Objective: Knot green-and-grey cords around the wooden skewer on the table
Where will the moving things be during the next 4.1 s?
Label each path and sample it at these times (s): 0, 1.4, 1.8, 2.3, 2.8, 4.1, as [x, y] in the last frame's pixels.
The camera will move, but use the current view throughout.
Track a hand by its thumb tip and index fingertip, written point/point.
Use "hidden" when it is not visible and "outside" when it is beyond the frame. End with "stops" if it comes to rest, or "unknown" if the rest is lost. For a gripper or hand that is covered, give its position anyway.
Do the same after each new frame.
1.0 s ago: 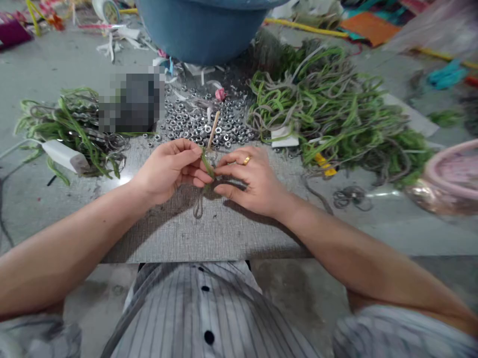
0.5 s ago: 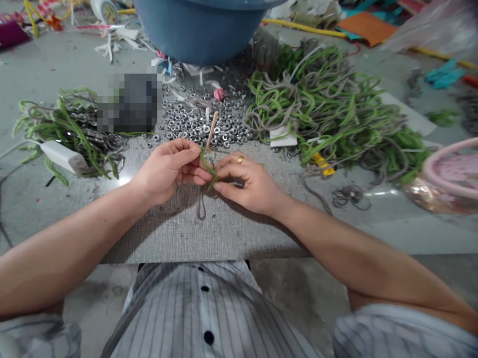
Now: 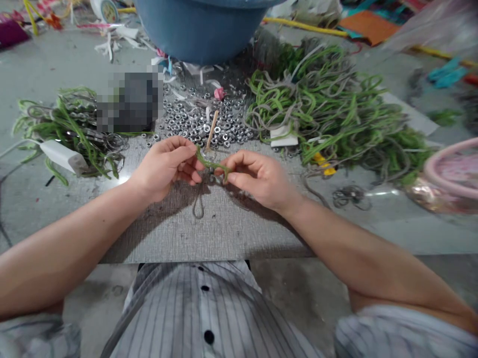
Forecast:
left hand: [197, 148]/[194, 154] [210, 177]/[207, 183] [212, 175]/[212, 179] [211, 178]/[210, 183] [202, 178]/[200, 183] [204, 179]/[204, 181]
right hand: [226, 177]/[229, 176] [223, 174]/[228, 187] [218, 171]/[224, 186] [218, 179]/[219, 185] [211, 181]/[216, 178] [212, 183]/[213, 180]

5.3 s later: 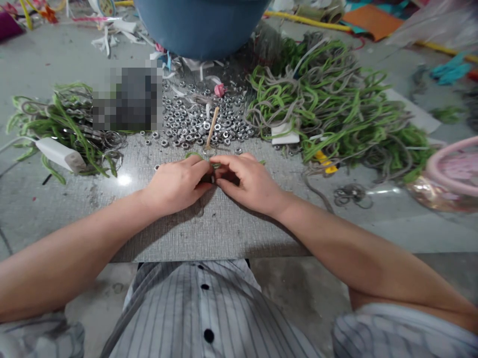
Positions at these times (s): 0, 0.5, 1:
right hand: [219, 179]/[205, 167] [232, 170]/[218, 151] [248, 175]/[244, 184]

